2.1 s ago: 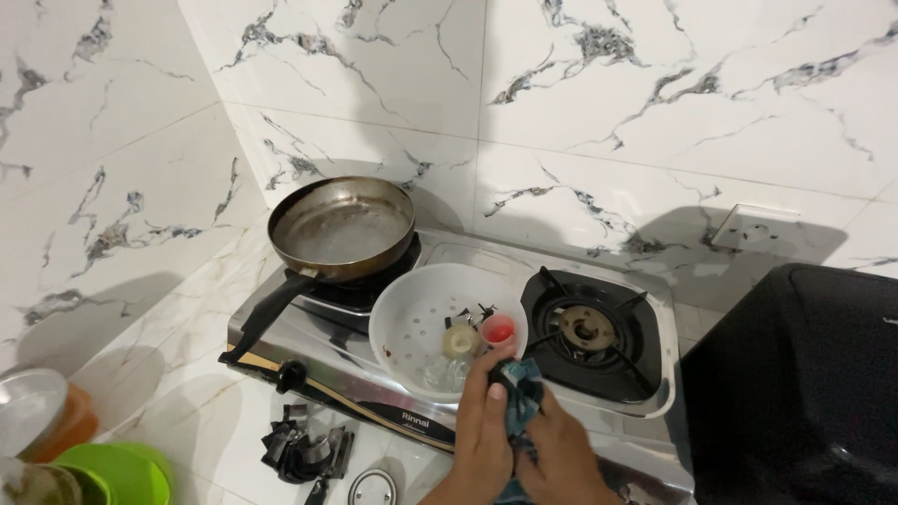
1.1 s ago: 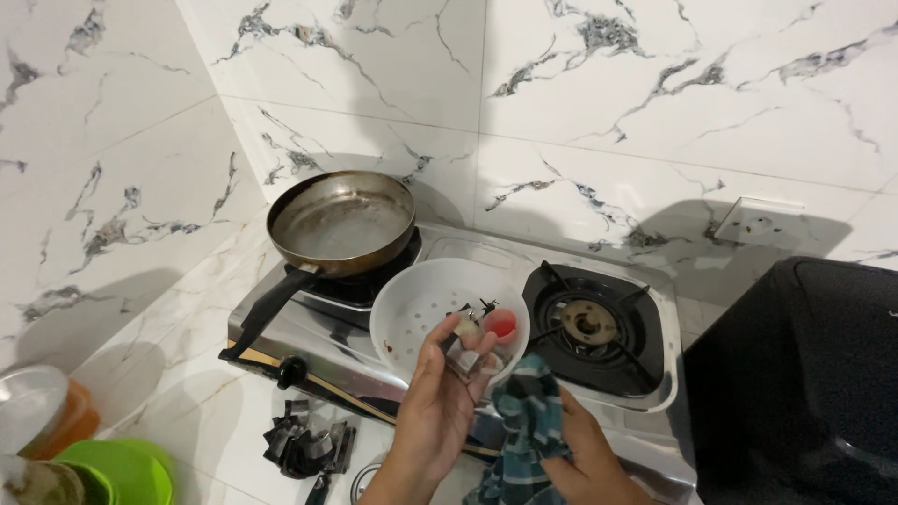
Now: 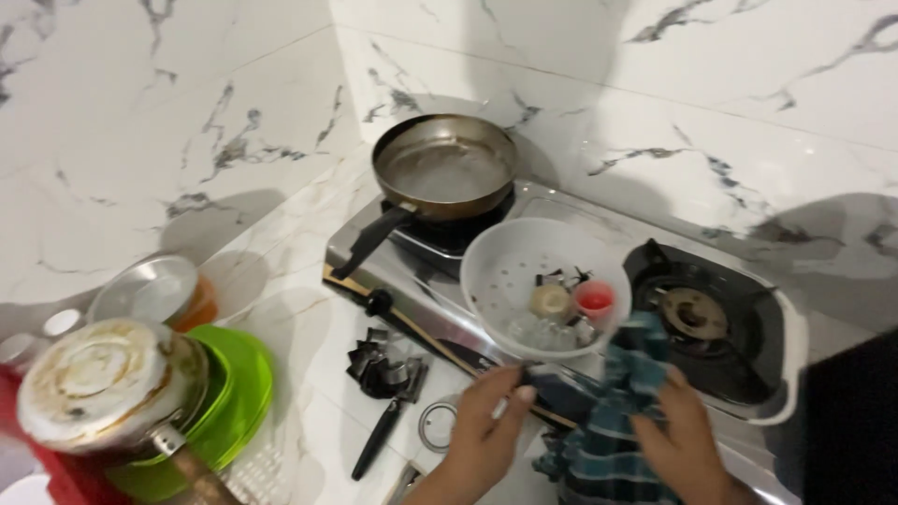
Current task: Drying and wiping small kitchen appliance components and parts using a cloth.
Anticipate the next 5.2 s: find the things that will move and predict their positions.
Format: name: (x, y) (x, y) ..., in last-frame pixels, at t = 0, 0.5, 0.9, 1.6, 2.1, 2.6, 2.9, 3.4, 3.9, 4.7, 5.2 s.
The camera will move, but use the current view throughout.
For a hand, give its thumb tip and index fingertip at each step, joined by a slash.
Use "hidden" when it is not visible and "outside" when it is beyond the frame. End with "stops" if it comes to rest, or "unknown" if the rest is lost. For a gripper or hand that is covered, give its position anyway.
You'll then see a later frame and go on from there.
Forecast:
teal checked cloth: (617, 414) (646, 417) (704, 440) (703, 426) (701, 417) (631, 393) (587, 367) (586, 385) (595, 373) (599, 393) (649, 399)
steel and black blade piece: (522, 379) (370, 363) hidden hidden hidden hidden hidden hidden hidden hidden hidden
steel and black blade piece: (554, 278) (554, 278) (554, 278) (554, 278) (527, 274) (581, 329) (585, 337) hidden hidden hidden (601, 356)
left hand: (526, 390)/(530, 382) (383, 396)/(388, 375) (430, 385)/(420, 383) (523, 288)/(521, 284) (515, 269)/(505, 265) (553, 299)/(570, 300) (566, 333)/(587, 304) (567, 366)/(582, 315) (618, 410)/(600, 327) (599, 413)/(590, 323) (528, 335)/(583, 301)
right hand: (637, 421)/(624, 391) (660, 425)/(646, 401) (704, 460)/(711, 426) unknown

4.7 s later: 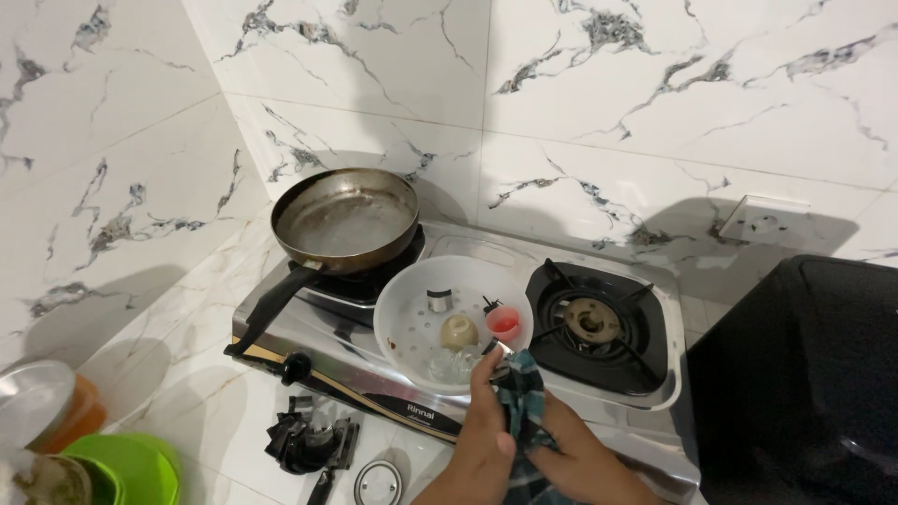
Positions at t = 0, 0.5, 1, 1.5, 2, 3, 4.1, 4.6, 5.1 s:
teal checked cloth: (523, 414) (572, 409) (516, 432) (540, 424) (495, 437) (586, 429) hidden hidden (599, 428)
steel and black blade piece: hidden (499, 383) (494, 383) (470, 370) (485, 377) (316, 402) hidden hidden hidden
steel and black blade piece: (439, 299) (439, 299) (439, 299) (439, 299) (439, 299) (439, 299) (439, 299) (450, 292) (456, 309)
left hand: (507, 439)/(500, 349) (436, 375)/(488, 330) (462, 397)/(488, 340) (483, 377)/(465, 346) (461, 362)/(497, 356) (325, 405)/(332, 395) (411, 430)/(409, 425) (450, 300)/(453, 294) (447, 306)/(443, 299)
right hand: (530, 453)/(510, 413) (569, 429)/(562, 395) (536, 461)/(513, 430) (541, 432)/(526, 408) (512, 470)/(487, 438) (600, 457)/(577, 420) unknown

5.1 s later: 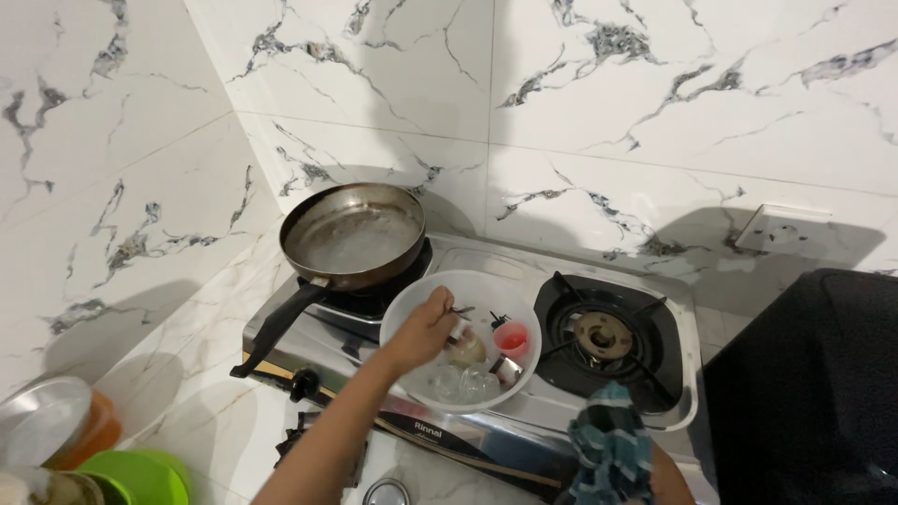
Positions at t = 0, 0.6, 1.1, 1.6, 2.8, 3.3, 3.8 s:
teal checked cloth: (609, 446) (520, 439) (529, 438) (543, 442) (610, 440) (529, 447) (521, 463)
steel and black blade piece: (457, 325) (495, 400) hidden hidden (499, 426) (492, 426) hidden
left hand: (452, 320)/(448, 313) (481, 413)/(520, 363) (476, 428)/(511, 353) (511, 402)/(523, 387) (456, 391)/(496, 372) (479, 410)/(519, 392) (463, 406)/(505, 392)
right hand: (617, 433)/(590, 414) (545, 493)/(520, 440) (548, 479)/(529, 445) (549, 485)/(531, 448) (607, 471)/(605, 430) (541, 496)/(520, 461) outside/(511, 482)

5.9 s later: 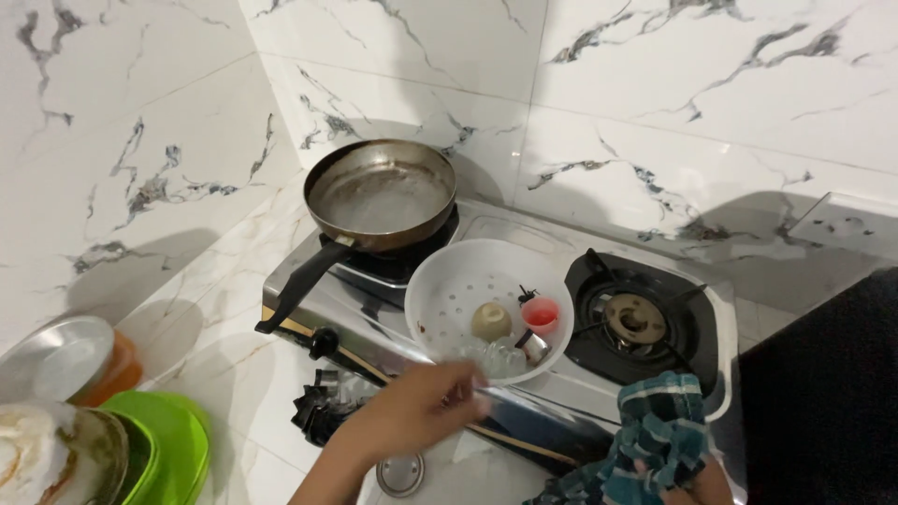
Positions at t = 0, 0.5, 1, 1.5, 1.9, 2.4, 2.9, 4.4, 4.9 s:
teal checked cloth: hidden hidden (647, 435) (563, 448) (618, 447) (578, 436) (599, 435) (631, 431) (652, 432)
small beige cup: (490, 321) (493, 319) (501, 305) (575, 411) (601, 440) (562, 401) (574, 422) (473, 416) (265, 444)
left hand: (477, 408)/(480, 392) (507, 334)/(491, 315) (492, 266)/(527, 292) (565, 384)/(577, 386) (600, 441)/(614, 408) (543, 361)/(570, 377) (549, 398)/(577, 386) (473, 445)/(480, 400) (281, 459)/(281, 445)

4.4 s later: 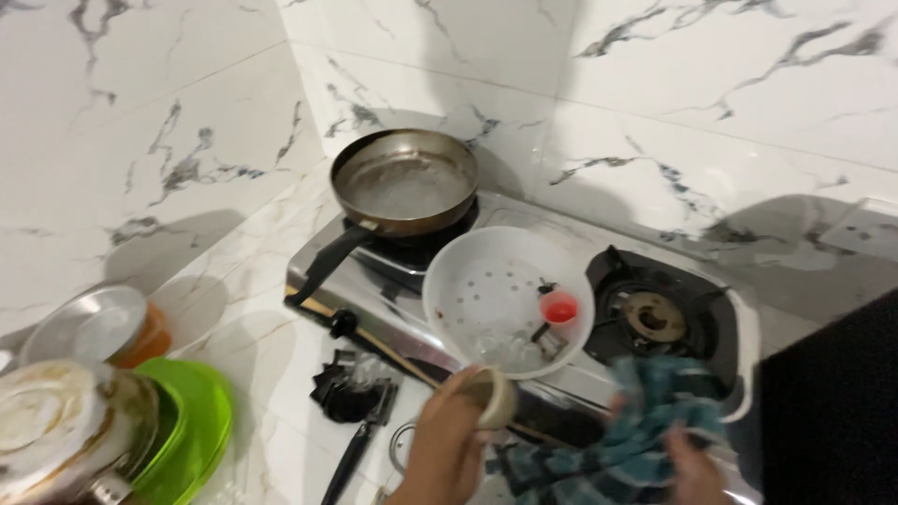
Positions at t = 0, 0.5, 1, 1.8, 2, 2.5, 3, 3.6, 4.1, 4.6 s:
teal checked cloth: (638, 428) (660, 430) (681, 432) (661, 447) (665, 444) (595, 448) (607, 452) (618, 455) (664, 433) (646, 460)
small beige cup: (488, 398) (283, 418) (297, 418) (291, 437) stops
small pink plastic cup: (558, 307) (558, 307) (558, 307) (558, 307) (553, 319) (587, 405) (575, 435) (361, 432) (255, 458) (266, 464)
left hand: (486, 427)/(495, 385) (295, 433)/(295, 420) (310, 436)/(309, 426) (541, 310)/(516, 311) (542, 309)/(524, 314) (598, 414)/(584, 389) (590, 444)/(590, 429) (369, 427)/(369, 413) (255, 452)/(255, 444) (365, 392)/(364, 373)

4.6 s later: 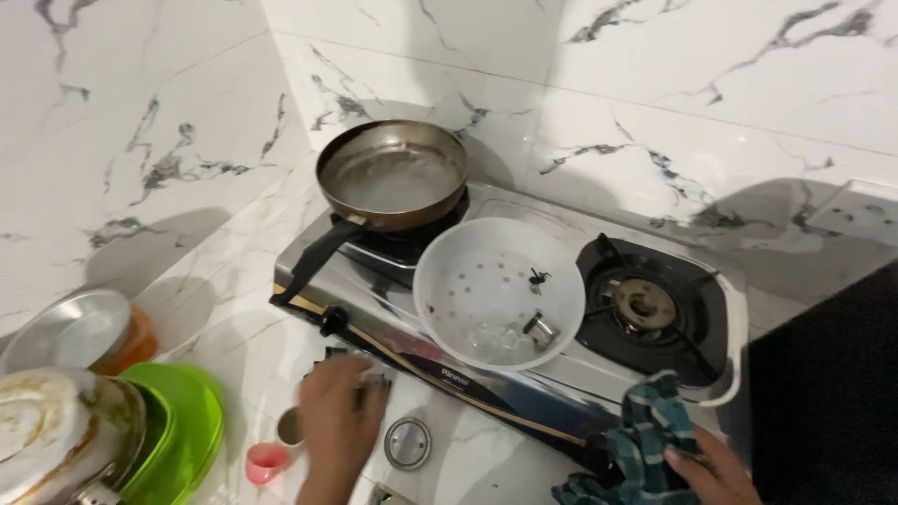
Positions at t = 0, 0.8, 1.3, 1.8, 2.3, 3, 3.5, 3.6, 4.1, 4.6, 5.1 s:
teal checked cloth: (645, 442) (656, 435) (563, 432) (554, 430) (567, 424) (565, 436) (572, 433) (559, 427) (556, 432) (567, 436) (567, 439)
steel and black blade piece: (540, 330) (553, 308) (552, 400) (548, 410) (572, 387) (564, 385) (557, 378) (554, 380) (537, 390) (544, 387) (563, 393)
left hand: (371, 383)/(369, 364) (546, 304)/(537, 301) (529, 400)/(534, 385) (532, 393)/(561, 400) (567, 386)/(589, 365) (562, 384)/(585, 363) (556, 375)/(584, 368) (552, 374)/(566, 383) (541, 364)/(562, 385) (530, 369)/(550, 366) (552, 380)/(582, 390)
right hand: (672, 457)/(664, 427) (673, 461)/(666, 423) (579, 469)/(559, 424) (551, 460)/(547, 430) (572, 455)/(548, 410) (584, 473)/(559, 436) (580, 458)/(570, 422) (569, 456)/(561, 413) (574, 472)/(552, 436) (582, 462)/(565, 417) (581, 465)/(564, 426)

